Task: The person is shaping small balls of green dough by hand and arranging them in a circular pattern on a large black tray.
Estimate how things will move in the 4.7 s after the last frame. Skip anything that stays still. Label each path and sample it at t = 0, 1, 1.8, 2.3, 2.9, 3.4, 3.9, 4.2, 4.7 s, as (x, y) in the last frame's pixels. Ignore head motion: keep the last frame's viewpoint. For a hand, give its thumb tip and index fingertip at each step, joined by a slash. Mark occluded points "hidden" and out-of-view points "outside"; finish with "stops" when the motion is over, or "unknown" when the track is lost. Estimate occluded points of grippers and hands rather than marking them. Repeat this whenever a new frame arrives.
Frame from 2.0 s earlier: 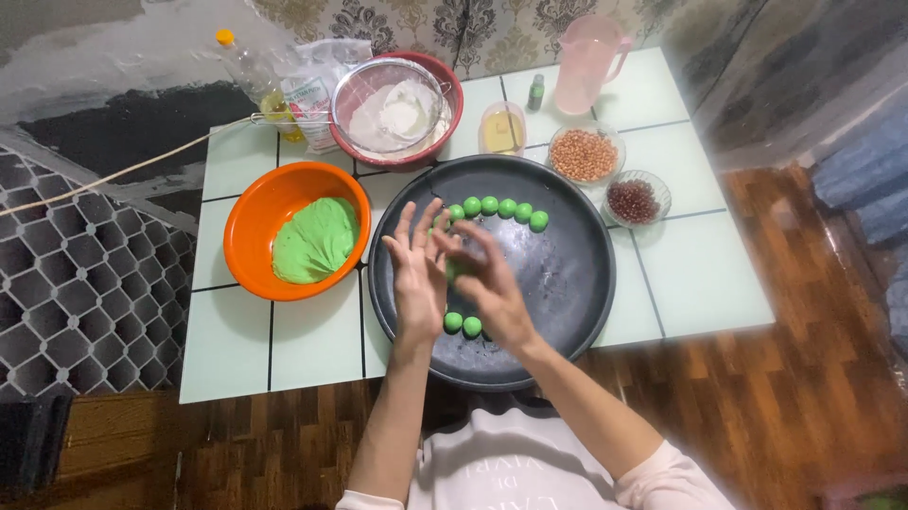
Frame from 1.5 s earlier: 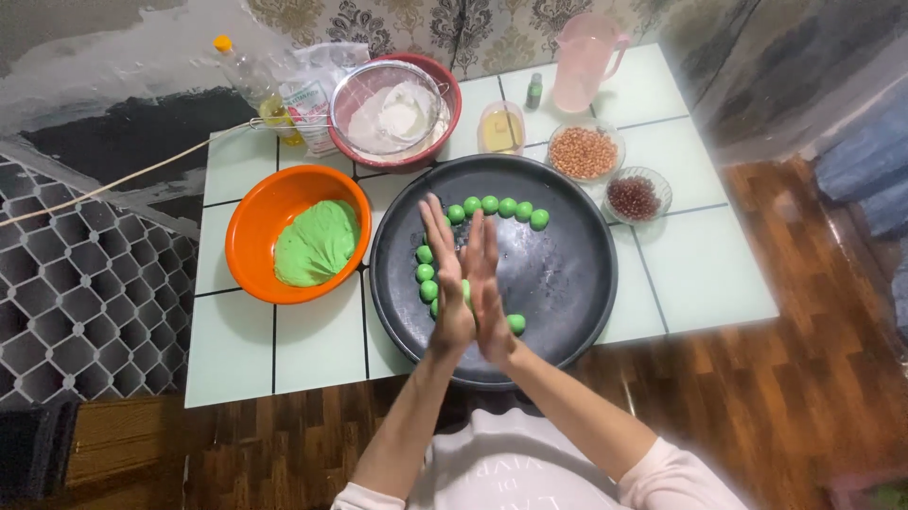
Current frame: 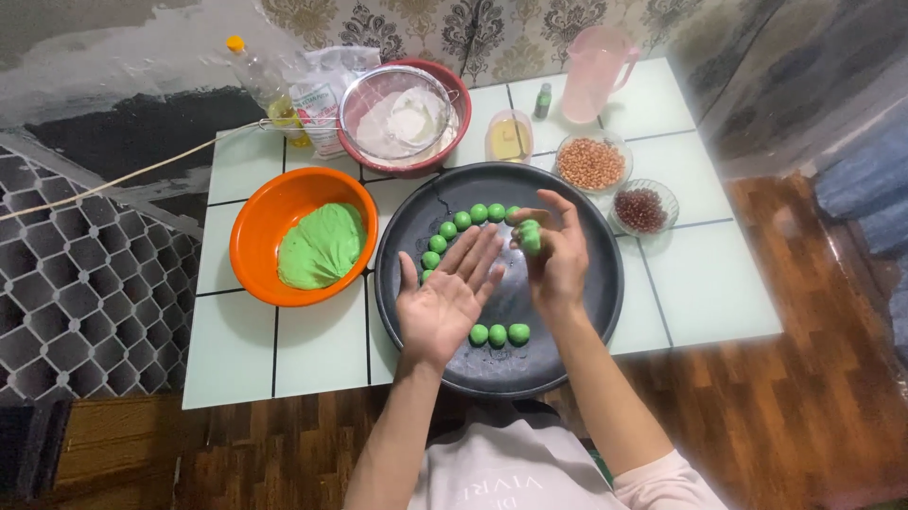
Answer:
small green dough ball: (529, 235) (494, 263) (487, 286) (483, 297) (531, 319) (530, 319) (514, 310) (497, 304) (504, 282)
pinch of green dough: hidden hidden hidden hidden hidden hidden (313, 242) (303, 215) hidden
left hand: (397, 251)/(477, 226) (510, 276)/(499, 241) (423, 262)/(444, 300) (466, 282)/(463, 259) (352, 274)/(330, 271) (340, 256)/(334, 262) (308, 239)/(312, 239) (306, 219)/(296, 212) (533, 336)/(491, 277)
right hand: (535, 234)/(545, 193) (536, 224)/(512, 207) (496, 287)/(491, 270) (484, 301)/(482, 287) (532, 305)/(532, 290) (530, 308)/(527, 292) (512, 300)/(510, 284) (496, 291)/(494, 277) (493, 280)/(498, 263)

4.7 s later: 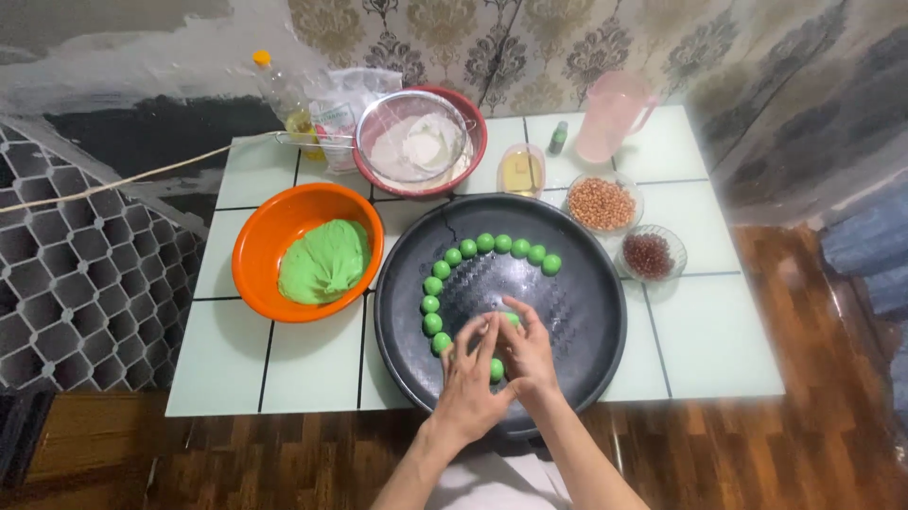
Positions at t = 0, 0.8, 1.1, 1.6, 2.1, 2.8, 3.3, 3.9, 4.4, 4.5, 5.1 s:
small green dough ball: (509, 320) hidden hidden hidden (482, 324) (450, 295) (449, 282) (508, 278) (506, 334) (523, 343) (508, 328)
left hand: (535, 381)/(497, 314) (482, 314)/(521, 280) (458, 311)/(470, 259) (503, 351)/(517, 273) (467, 295)/(481, 250) (431, 273)/(467, 308) (462, 263)/(428, 219) (418, 257)/(460, 231) (479, 336)/(486, 270) (537, 406)/(518, 295) (471, 351)/(502, 262)
right hand: (499, 317)/(504, 299) (487, 301)/(498, 253) (502, 272)/(513, 229) (542, 262)/(545, 209) (503, 305)/(518, 229) (499, 264)/(504, 247) (497, 276)/(506, 245) (505, 289)/(500, 243) (540, 285)/(540, 227) (559, 253)/(554, 206) (548, 265)/(557, 187)

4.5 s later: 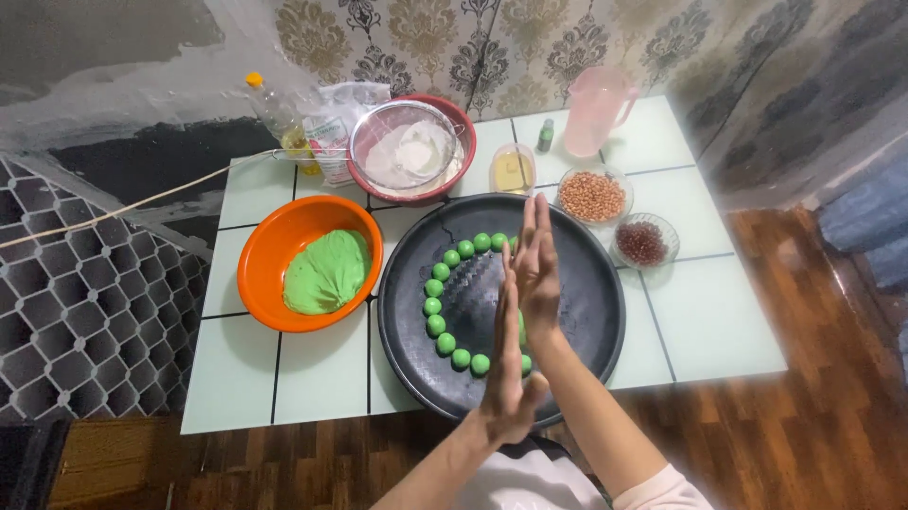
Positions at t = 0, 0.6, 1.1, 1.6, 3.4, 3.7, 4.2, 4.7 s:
small green dough ball: (519, 327) (502, 312) (508, 316) (489, 300) (485, 315) (481, 320) (473, 330) (467, 320)
left hand: (533, 381)/(510, 280) (467, 334)/(493, 250) (506, 355)/(499, 255) (486, 317)/(492, 242) (449, 317)/(477, 267) (430, 284)/(434, 244) (449, 323)/(452, 248) (482, 296)/(492, 233)
right hand: (547, 238)/(541, 195) (535, 248)/(538, 174) (561, 257)/(577, 185) (575, 263)/(577, 194) (484, 268)/(497, 207) (473, 282)/(481, 216) (470, 291)/(480, 231) (501, 292)/(514, 235)

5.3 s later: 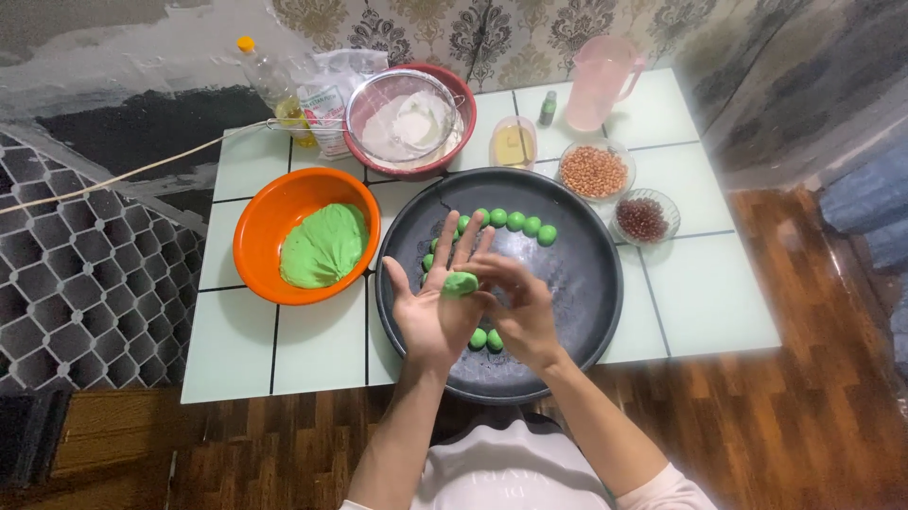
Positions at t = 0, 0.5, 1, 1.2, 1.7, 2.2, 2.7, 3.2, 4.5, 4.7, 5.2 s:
small green dough ball: (458, 283) (477, 270) (495, 257) (487, 261) (482, 259) (485, 269) (487, 277) (488, 283) (520, 276) stops
left hand: (381, 259)/(454, 215) (427, 278)/(491, 238) (481, 264)/(480, 259) (469, 260)/(469, 277) (479, 271)/(478, 257) (450, 275)/(456, 229) (471, 284)/(475, 234) (425, 262)/(444, 255) (444, 257)/(467, 250) (420, 221)/(458, 212) (427, 230)/(485, 210)
right hand: (468, 291)/(472, 253) (487, 268)/(475, 237) (506, 258)/(502, 217) (502, 261)/(491, 223) (509, 259)/(491, 228) (498, 251)/(498, 207) (503, 233)/(503, 197) (482, 290)/(482, 270) (508, 142)/(508, 132) (493, 203)/(480, 194) (464, 303)/(468, 263)

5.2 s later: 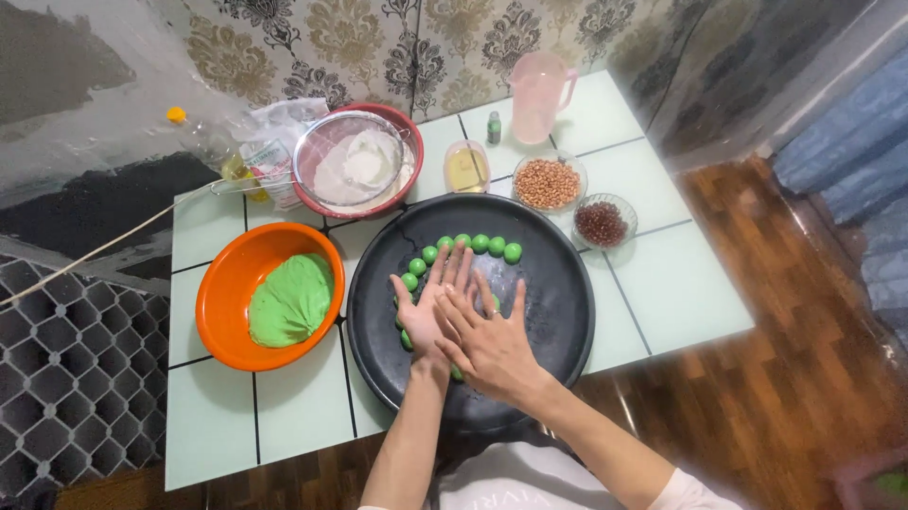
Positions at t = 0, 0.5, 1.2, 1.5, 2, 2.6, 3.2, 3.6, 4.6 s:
small green dough ball: (494, 302) (494, 302) (471, 283) (417, 338) (427, 337) (442, 336) (454, 336) (446, 342) (427, 357)
left hand: (388, 277)/(443, 245) (361, 294)/(408, 253) (353, 311)/(392, 275) (386, 293)/(404, 267) (412, 314)/(440, 273) (433, 317)/(437, 262) (459, 323)/(443, 261) (391, 314)/(403, 261) (368, 322)/(391, 253)
right hand: (434, 348)/(433, 304) (406, 395)/(394, 340) (470, 293)/(477, 262) (441, 355)/(429, 314) (406, 316)/(416, 266) (461, 278)/(463, 216) (511, 282)/(480, 228) (435, 329)/(421, 268) (408, 375)/(420, 288)

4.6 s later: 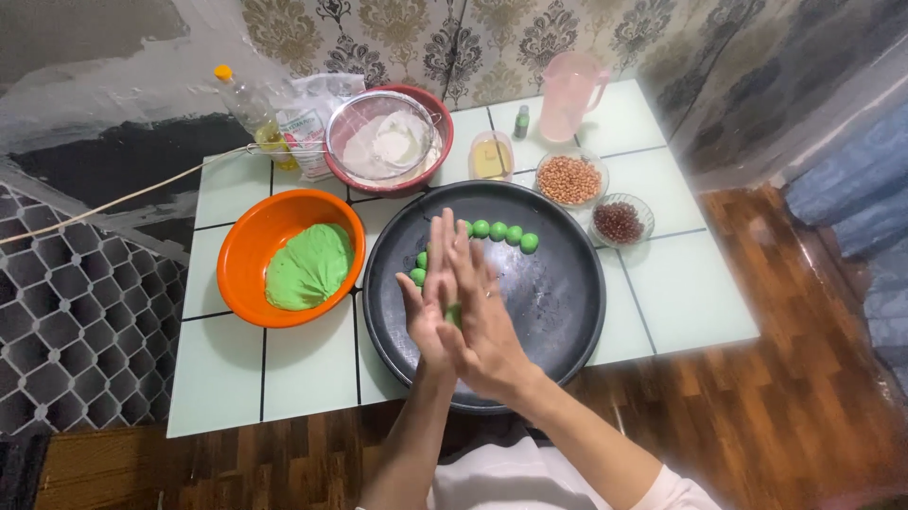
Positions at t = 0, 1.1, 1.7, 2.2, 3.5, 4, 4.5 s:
small green dough ball: (453, 315) (462, 338) (465, 336) (466, 319) (466, 342) (442, 317) (432, 312)
left hand: (399, 277)/(424, 218) (408, 279)/(464, 239) (411, 275)/(464, 231) (402, 260)/(467, 226) (409, 272)/(465, 234) (380, 271)/(434, 226) (364, 272)/(412, 225)
right hand: (436, 327)/(453, 248) (479, 255)/(467, 208) (478, 248)/(459, 217) (475, 236)/(454, 205) (453, 264)/(462, 221) (449, 252)/(434, 213) (438, 262)/(430, 240)

